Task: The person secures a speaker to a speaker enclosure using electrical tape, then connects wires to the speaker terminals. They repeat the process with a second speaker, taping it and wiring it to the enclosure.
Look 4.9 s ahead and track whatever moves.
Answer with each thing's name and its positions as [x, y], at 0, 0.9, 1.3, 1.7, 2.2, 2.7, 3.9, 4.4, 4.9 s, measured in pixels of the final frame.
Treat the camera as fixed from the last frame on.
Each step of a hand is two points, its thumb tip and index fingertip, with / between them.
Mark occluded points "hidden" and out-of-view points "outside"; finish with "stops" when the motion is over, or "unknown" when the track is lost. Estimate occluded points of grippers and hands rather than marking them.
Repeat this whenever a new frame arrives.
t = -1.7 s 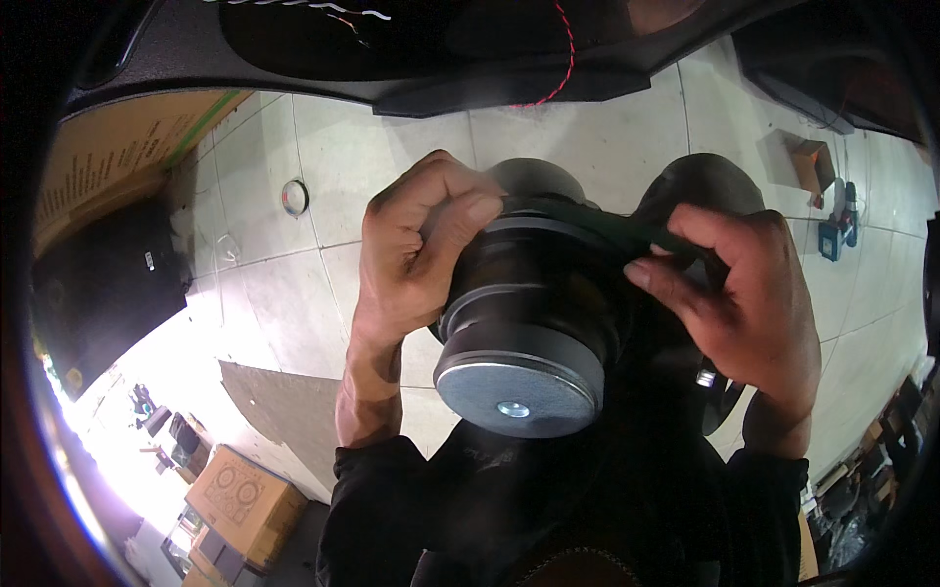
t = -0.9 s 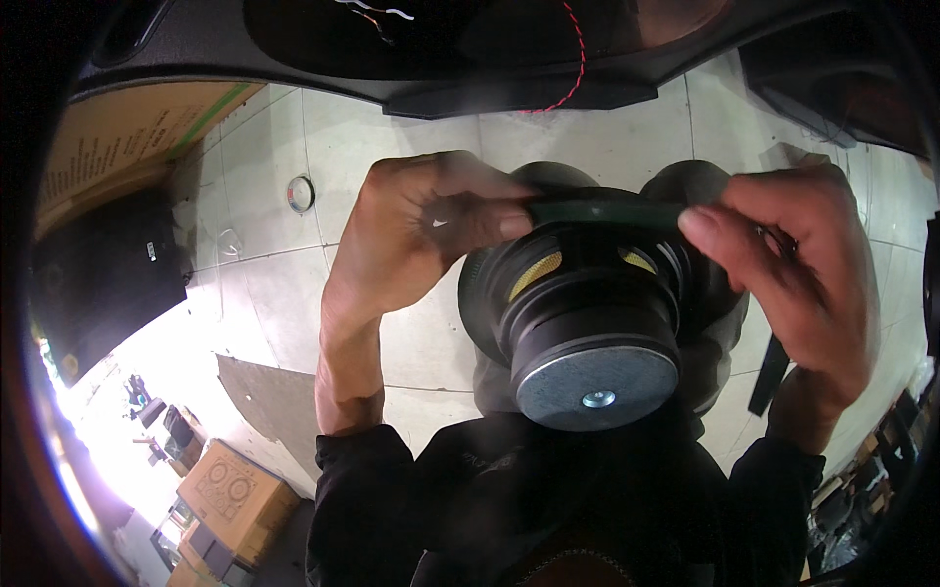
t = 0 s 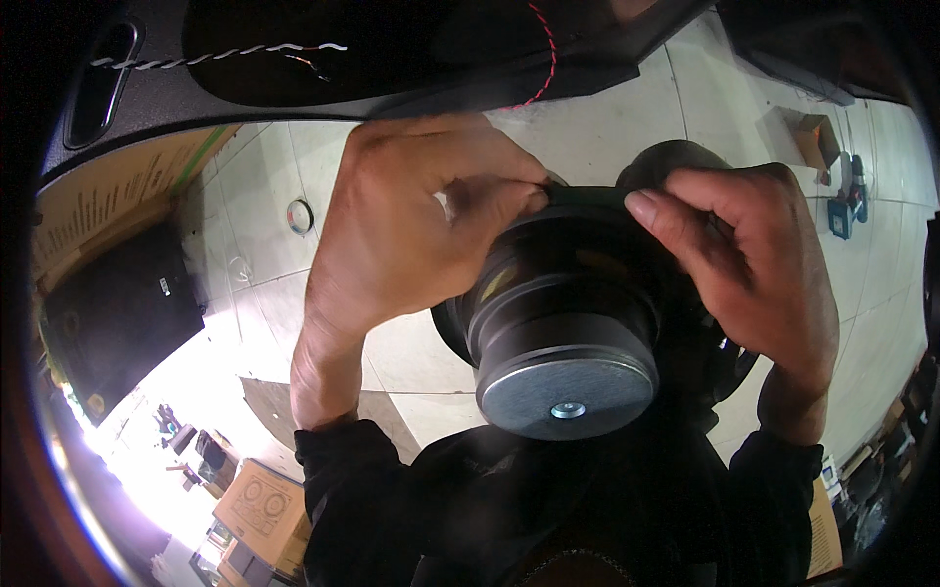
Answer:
black speaker with silver magnet and yellow cone: [561, 316] [555, 314] [553, 315] [549, 305] [555, 310] [558, 310] [551, 306] [550, 317] [545, 300]
left hand: [520, 193]/[530, 179] [566, 187]/[569, 170] [602, 188]/[611, 181] [519, 190]/[530, 175] [540, 206]/[541, 176] [531, 195]/[537, 181] [455, 213]/[464, 211] [580, 193]/[580, 178] [470, 231]/[461, 221]
right hand: [643, 213]/[670, 224] [636, 239]/[672, 259] [639, 253]/[671, 227] [636, 252]/[662, 233] [647, 242]/[682, 243] [650, 229]/[680, 239] [631, 251]/[664, 236] [650, 251]/[672, 225] [644, 234]/[671, 215]

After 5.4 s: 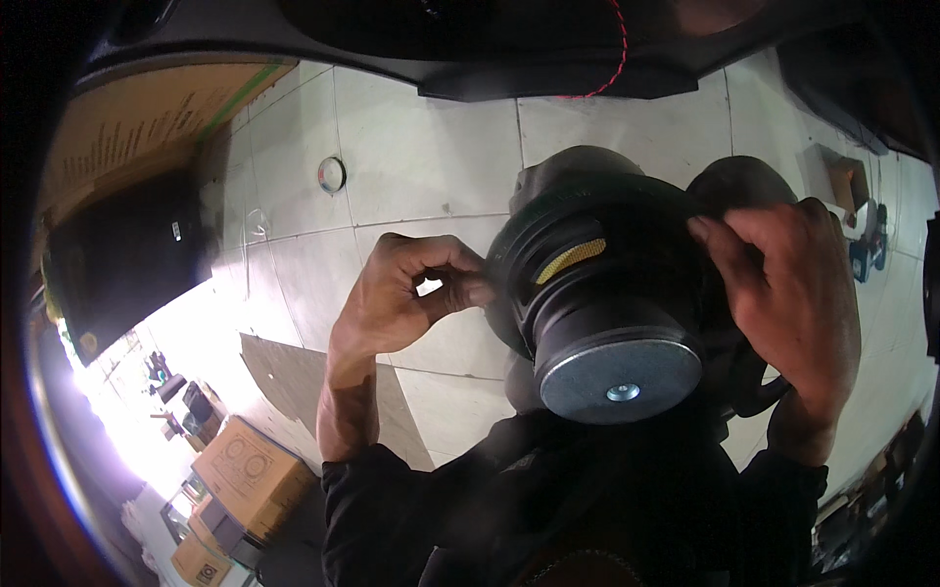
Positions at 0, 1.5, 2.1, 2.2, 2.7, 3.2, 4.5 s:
black speaker with silver magnet and yellow cone: [608, 298] [620, 305] [622, 309] [618, 309] [627, 303] [604, 313] [645, 338]
roll of dark green-backed tape: [761, 390] [767, 374] [766, 377] [764, 378] [770, 378] [767, 399] [818, 253]
left hand: [483, 290]/[482, 281] [516, 332]/[506, 311] [524, 350]/[511, 316] [523, 346]/[508, 313] [540, 369]/[516, 339] [641, 209]/[623, 151] [541, 225]/[530, 217]
right hand: [709, 231]/[739, 234] [729, 239]/[761, 236] [729, 250]/[763, 234] [731, 252]/[763, 234] [733, 230]/[763, 252] [715, 258]/[735, 229] [717, 281]/[730, 217]

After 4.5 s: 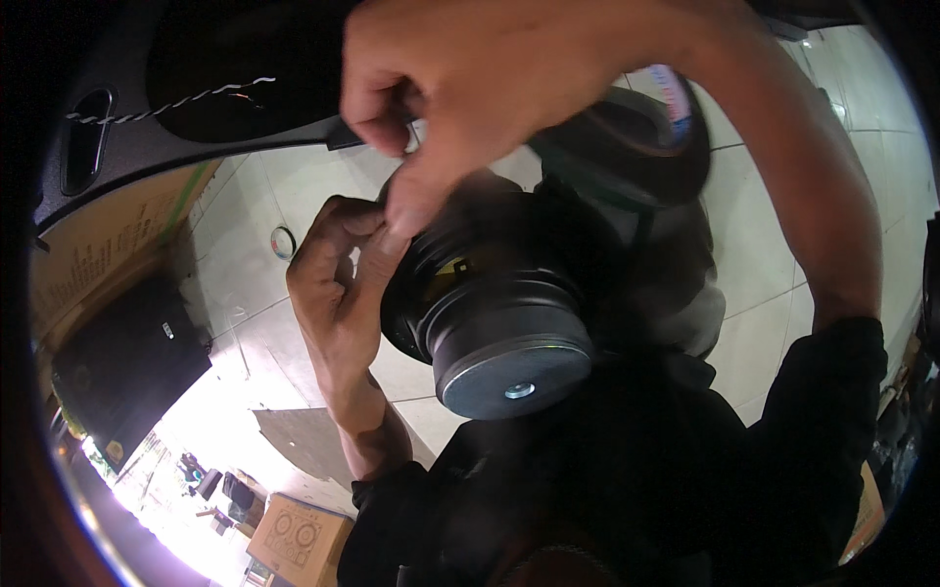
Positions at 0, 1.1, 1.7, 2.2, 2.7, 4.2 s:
black speaker with silver magnet and yellow cone: [495, 301] [527, 292] [486, 293] [481, 311] [487, 308] [498, 303]
roll of dark green-backed tape: [624, 129] [582, 161] [516, 146] hidden hidden [471, 111]
left hand: [390, 232]/[386, 229] [559, 190]/[554, 153] [516, 214]/[525, 143] [582, 241]/[607, 211] [610, 211]/[610, 195] [552, 218]/[569, 195]
right hand: [445, 219]/[503, 150] [622, 373]/[621, 322] [565, 332]/[564, 332] [566, 324]/[571, 328] [570, 299]/[568, 303] [583, 272]/[587, 270]

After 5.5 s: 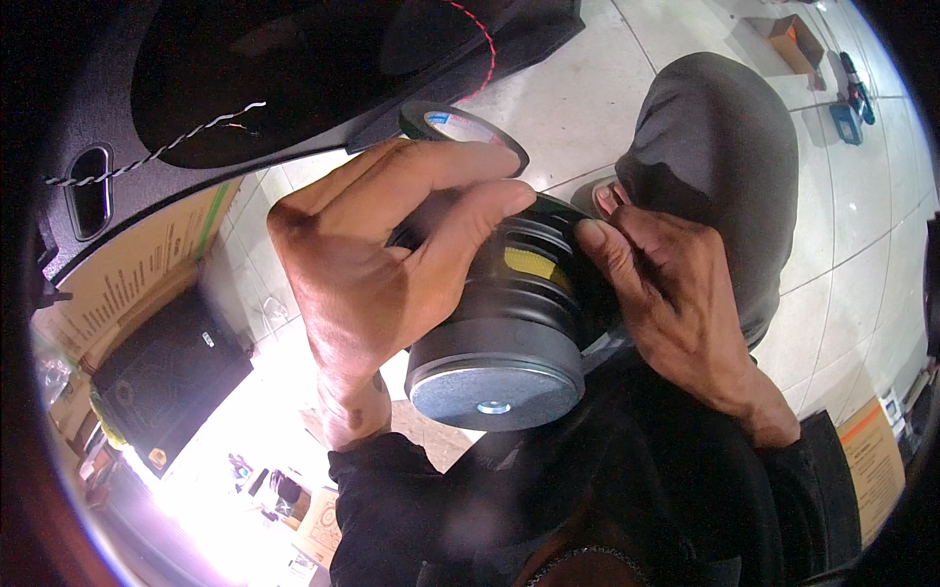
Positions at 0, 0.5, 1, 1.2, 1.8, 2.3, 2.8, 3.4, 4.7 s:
left hand: [504, 194]/[498, 168] [503, 208]/[500, 185] [483, 203]/[487, 176] [475, 201]/[486, 168] [472, 196]/[493, 166] [468, 194]/[483, 175] [452, 199]/[450, 185] [470, 211]/[459, 194] [455, 182]/[447, 164]
right hand: [594, 232]/[622, 258] [600, 237]/[598, 226] [555, 220]/[592, 235] [552, 219]/[590, 234] [548, 209]/[582, 228] [526, 198]/[582, 229] [513, 198]/[571, 218] [506, 206]/[571, 220] [514, 189]/[562, 212]

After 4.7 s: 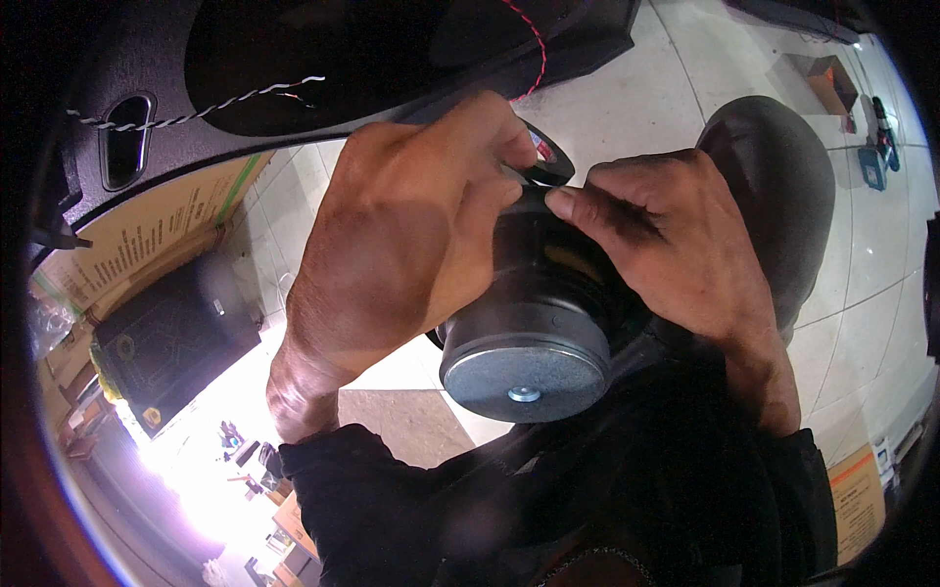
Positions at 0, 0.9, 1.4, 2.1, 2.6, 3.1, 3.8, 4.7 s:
black speaker with silver magnet and yellow cone: [526, 299] [527, 285] [524, 280] [526, 285] [521, 281] [526, 278] [515, 302] [474, 237]
roll of dark green-backed tape: [532, 150] [525, 145] [529, 148] [541, 155] [552, 157] [542, 143] [532, 138] hidden
left hand: [511, 182]/[507, 164] [523, 178]/[513, 181] [520, 167]/[514, 176] [520, 167]/[515, 182] [523, 167]/[524, 180] [507, 149]/[511, 170] [457, 131]/[470, 147] [428, 130]/[448, 112]
right hand: [564, 196]/[604, 224] [642, 252]/[636, 248] [614, 309]/[606, 300] [592, 355]/[586, 329] [576, 343]/[584, 326] [587, 341]/[593, 328] [615, 426]/[607, 377] [629, 371]/[632, 324]

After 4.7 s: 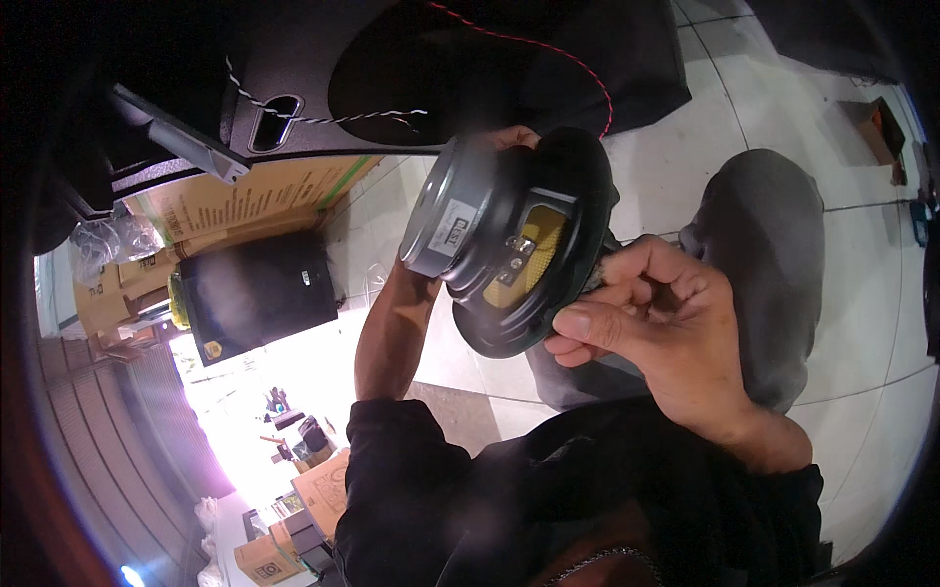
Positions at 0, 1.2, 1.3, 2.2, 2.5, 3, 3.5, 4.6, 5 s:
black speaker with silver magnet and yellow cone: [514, 235] [589, 310] [574, 308] [567, 308] [556, 313] [549, 320] [551, 313] [547, 311] [557, 313]
roll of dark green-backed tape: hidden [542, 162] [528, 166] [488, 195] [481, 210] [470, 228] [477, 216] hidden hidden
left hand: [503, 159]/[522, 147] [619, 215]/[609, 212] [605, 199]/[601, 190] [563, 351]/[541, 349] [562, 354]/[541, 349] [575, 364]/[547, 354] [560, 351]/[545, 351] [548, 334]/[537, 338] [583, 363]/[540, 333]
right hand: [572, 314]/[581, 285] [687, 461]/[679, 418] [684, 419]/[673, 358] [533, 276]/[514, 272] [541, 276]/[507, 281] [523, 302]/[499, 286] [529, 292]/[505, 279] [514, 284]/[492, 274] [512, 286]/[493, 276]

